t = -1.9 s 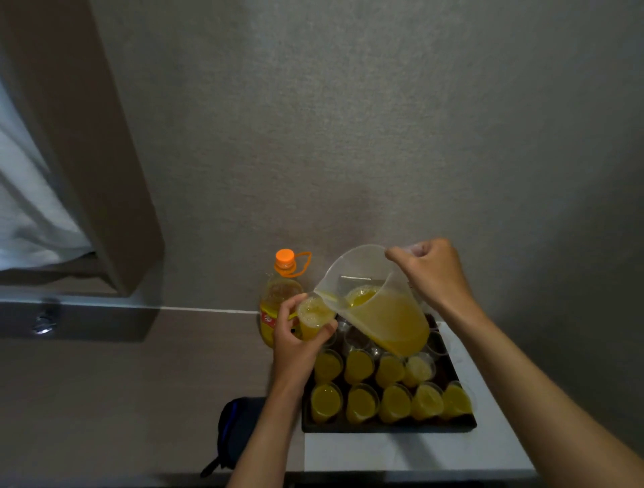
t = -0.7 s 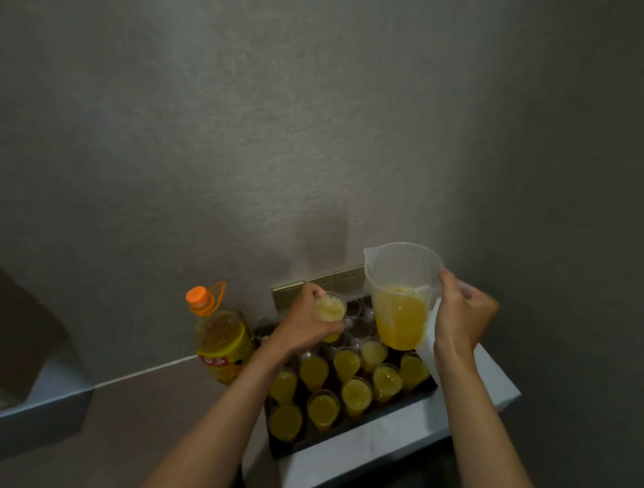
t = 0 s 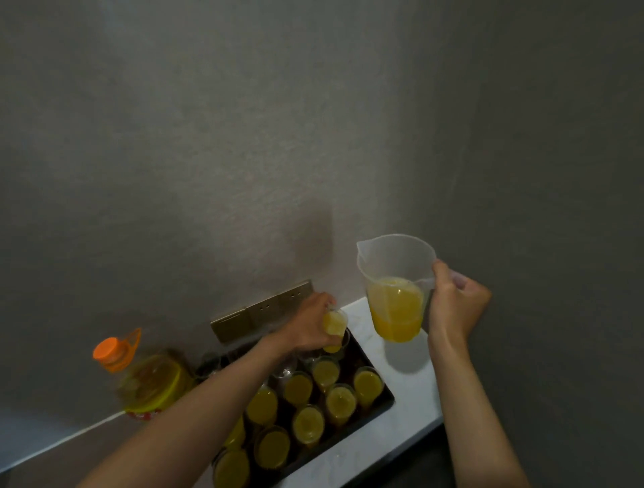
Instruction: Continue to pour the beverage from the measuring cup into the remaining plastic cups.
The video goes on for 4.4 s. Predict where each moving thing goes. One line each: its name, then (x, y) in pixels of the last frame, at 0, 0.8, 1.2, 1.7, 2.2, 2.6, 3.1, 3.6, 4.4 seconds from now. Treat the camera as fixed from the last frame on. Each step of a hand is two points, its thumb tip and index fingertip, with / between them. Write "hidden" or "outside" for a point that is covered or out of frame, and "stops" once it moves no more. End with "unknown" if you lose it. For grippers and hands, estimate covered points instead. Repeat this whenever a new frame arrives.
clear plastic measuring jug: (396, 287) (407, 274) (409, 275) (406, 278) (380, 289) (330, 307) (292, 322) (290, 325) (261, 334)
small clear plastic cup: (333, 327) (352, 348) (352, 356) (354, 359) (348, 361) stops
small clear plastic cup: hidden hidden hidden hidden hidden hidden (220, 389) (217, 387) (198, 378)
left hand: (339, 341)/(334, 309) (350, 357)/(353, 333) (345, 365)/(356, 341) (350, 368)/(361, 338) (332, 363)/(342, 342) (289, 372)/(284, 352) (235, 393)/(200, 371) (231, 395)/(198, 375) (218, 381)/(193, 367)
right hand: (433, 262)/(429, 288) (441, 256)/(440, 277) (441, 256)/(434, 273) (439, 258)/(433, 278) (410, 270)/(413, 293) (357, 279)/(361, 305) (319, 292)/(327, 317) (319, 296)/(324, 323) (285, 292)/(292, 319)

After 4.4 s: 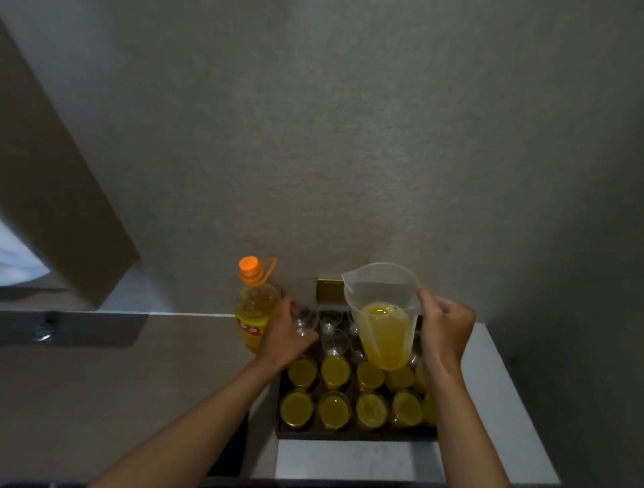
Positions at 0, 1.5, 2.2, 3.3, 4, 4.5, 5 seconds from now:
clear plastic measuring jug: (383, 314) (310, 271) (306, 269) (299, 259) stops
small clear plastic cup: (304, 321) (244, 295) (242, 296) (236, 311) stops
left hand: (318, 333)/(303, 311) (266, 302)/(243, 274) (262, 304)/(240, 276) (259, 316)/(237, 289) stops
right hand: (419, 286)/(419, 315) (309, 207)/(338, 224) (292, 206)/(317, 221) (279, 189)/(304, 206) (278, 186)/(300, 205) (283, 190)/(308, 208) (276, 189)/(306, 208)

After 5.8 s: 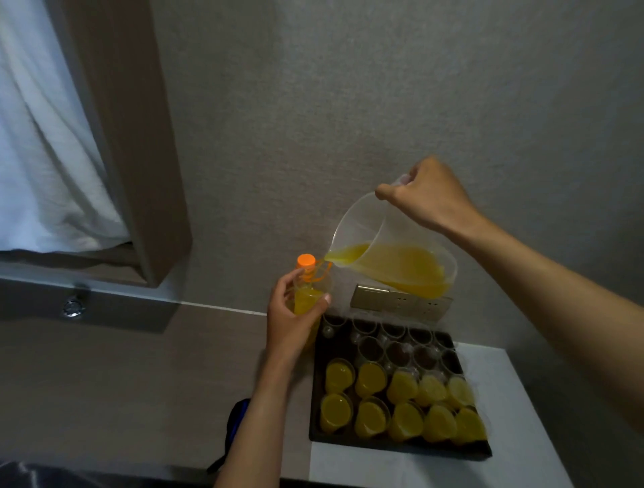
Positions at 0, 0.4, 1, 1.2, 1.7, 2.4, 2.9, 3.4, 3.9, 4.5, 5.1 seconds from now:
clear plastic measuring jug: (390, 248) (393, 247) (401, 248) (403, 248) (403, 253) (404, 256) (409, 258) (411, 259) (407, 260) stops
small clear plastic cup: (309, 294) (311, 293) (314, 294) (315, 294) (316, 296) (314, 299) (319, 301) stops
left hand: (328, 298)/(307, 272) (329, 297)/(308, 271) (332, 299)/(312, 274) (332, 300)/(312, 273) (333, 300)/(313, 274) (333, 304)/(311, 275) (337, 306)/(317, 278) stops
right hand: (376, 187)/(397, 202) (378, 185)/(402, 199) (385, 187)/(413, 199) (386, 189)/(415, 202) (385, 190)/(412, 205) (383, 192)/(411, 208) (389, 193)/(412, 210) (389, 196)/(417, 212) (385, 197)/(417, 209) (379, 196)/(412, 209) (381, 200)/(412, 212)

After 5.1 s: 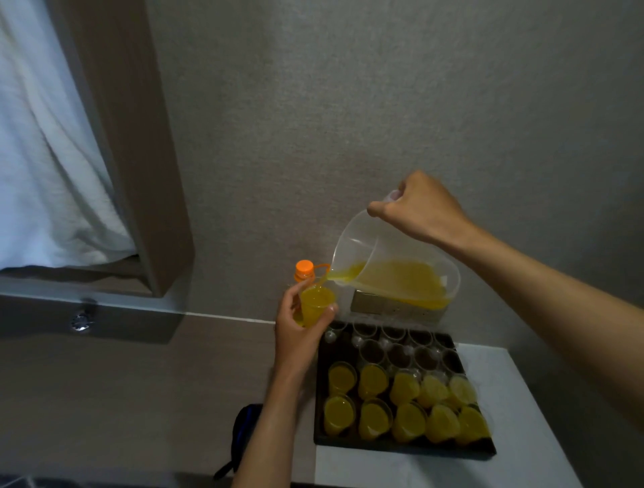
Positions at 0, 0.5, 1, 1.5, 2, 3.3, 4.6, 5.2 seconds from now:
clear plastic measuring jug: (393, 263) (392, 274) (400, 283) (414, 294) (408, 301) (430, 321) (460, 331) (455, 331)
small clear plastic cup: (317, 303) (323, 305) (335, 303) (343, 297) (348, 316) (346, 347) hidden hidden
small clear plastic cup: (372, 352) (372, 352) (372, 352) (372, 352) (372, 352) (372, 352) (378, 351) (381, 336)
left hand: (333, 307)/(314, 283) (339, 310)/(319, 286) (349, 308)/(327, 285) (351, 303)/(335, 284) (354, 329)/(341, 302) (353, 363)/(335, 324) (371, 366)/(384, 341) (382, 353)/(381, 323)
right hand: (370, 204)/(398, 214) (385, 215)/(415, 228) (419, 233)/(442, 260) (444, 262)/(459, 289) (439, 280)/(449, 304) (465, 304)/(467, 331) (492, 316)/(497, 343) (487, 316)/(493, 342)

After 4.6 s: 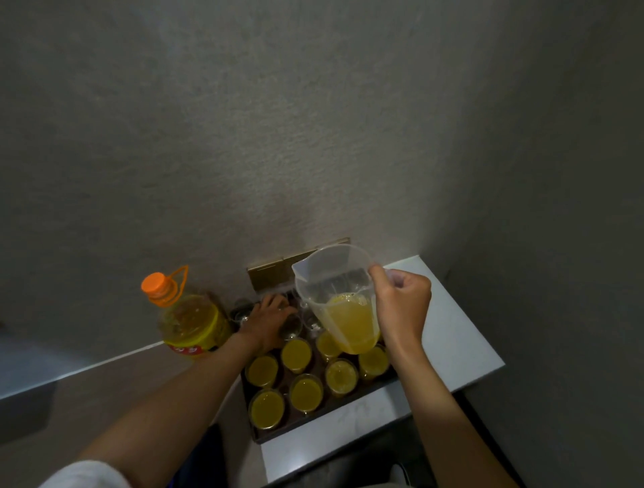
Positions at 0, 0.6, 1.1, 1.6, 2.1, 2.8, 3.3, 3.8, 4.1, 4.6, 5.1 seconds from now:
clear plastic measuring jug: (342, 298) (337, 300) (325, 295) (300, 290) (264, 289) (243, 279) (236, 273) (231, 269) (227, 270) (236, 267) (240, 256)
small clear plastic cup: (291, 326) (284, 314) (256, 307) (212, 313) (160, 347) (150, 359) (148, 360) (139, 368) (140, 368) (150, 366) (154, 357)
left hand: (290, 341)/(297, 308) (294, 328)/(285, 294) (270, 309)/(249, 280) (243, 303)/(208, 286) (213, 327)/(169, 306) (212, 330)/(169, 306) (208, 332)/(166, 311) (201, 340)/(158, 320) (201, 340)/(158, 322) (209, 336)/(166, 320) (212, 330)/(169, 313)
right hand: (372, 265)/(380, 299) (367, 267)/(376, 299) (353, 252)/(360, 284) (307, 233)/(333, 260) (240, 216)/(273, 238) (196, 210)/(232, 222) (185, 206)/(218, 219) (170, 206)/(213, 219) (169, 202)/(206, 210) (173, 196)/(213, 203) (179, 189)/(219, 196)

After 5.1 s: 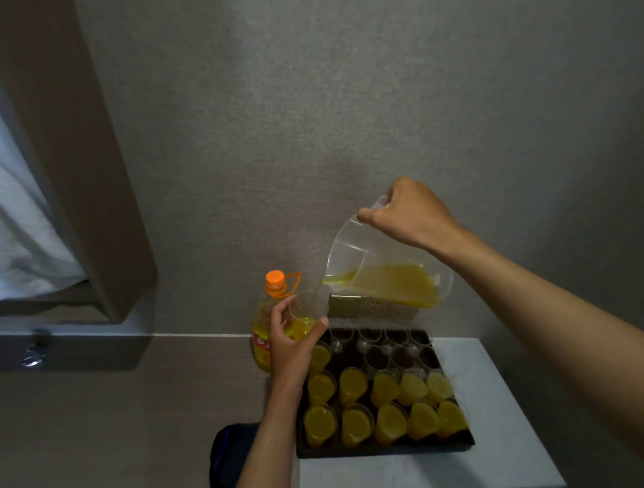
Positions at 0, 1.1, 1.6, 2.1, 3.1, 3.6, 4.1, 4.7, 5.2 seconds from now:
clear plastic measuring jug: (386, 263) (385, 264) (381, 263) (380, 265) (382, 273) (387, 274) (390, 279) (391, 280) (395, 283)
small clear plastic cup: (304, 315) (306, 317) (304, 317) (304, 317) (305, 322) (307, 324) (314, 326) stops
left hand: (325, 319)/(298, 296) (324, 322)/(298, 299) (322, 324)/(295, 300) (321, 326)/(295, 301) (321, 333)/(294, 307) (326, 335)/(298, 308) (331, 335)/(304, 308) stops
right hand: (360, 211)/(392, 220) (355, 213)/(385, 219) (352, 212)/(383, 218) (349, 212)/(376, 222) (347, 220)/(379, 230) (353, 220)/(381, 230) (356, 224)/(386, 234) (356, 225)/(384, 237) (359, 227)/(389, 239)

